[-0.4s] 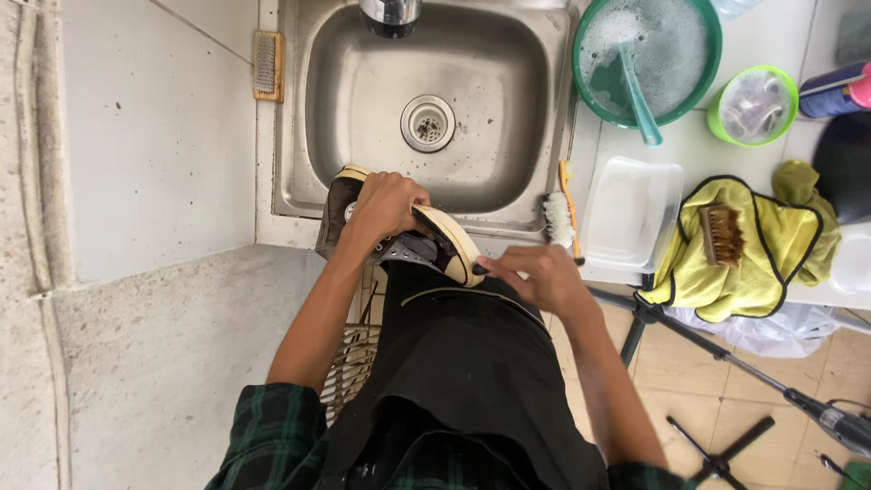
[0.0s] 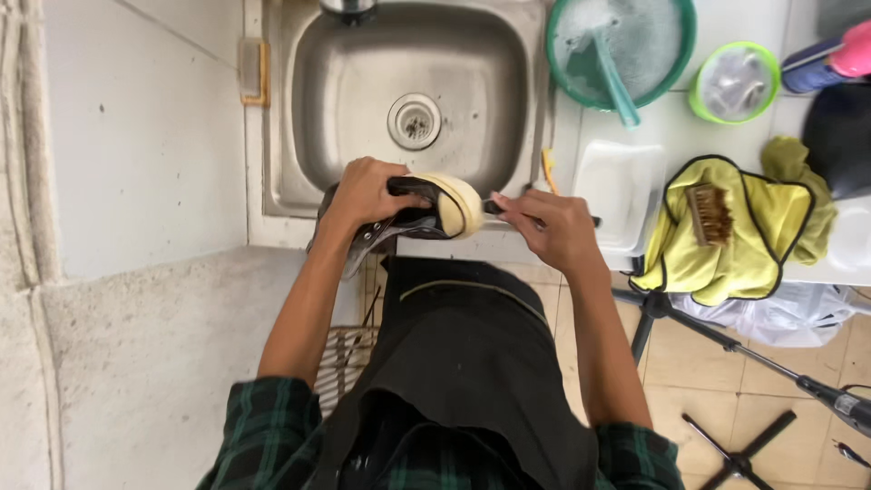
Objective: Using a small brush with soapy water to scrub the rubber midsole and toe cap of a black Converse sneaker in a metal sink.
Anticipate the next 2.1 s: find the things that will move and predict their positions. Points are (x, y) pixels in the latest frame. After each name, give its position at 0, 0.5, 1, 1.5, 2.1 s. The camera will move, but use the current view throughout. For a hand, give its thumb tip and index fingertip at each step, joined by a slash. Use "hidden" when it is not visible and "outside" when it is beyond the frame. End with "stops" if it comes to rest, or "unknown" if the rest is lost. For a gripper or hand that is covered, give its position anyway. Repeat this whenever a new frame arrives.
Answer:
small black toothbrush: (542, 214) (530, 210) (517, 236) (519, 188) (444, 160)
left hand: (428, 208)/(408, 193) (443, 205)/(417, 214) (442, 193)/(416, 212) (432, 201)/(406, 210) (466, 246)/(444, 181)
right hand: (501, 212)/(502, 221) (480, 190)/(481, 198) (477, 219)/(473, 227) (512, 189)/(501, 161) (609, 103)/(612, 87)

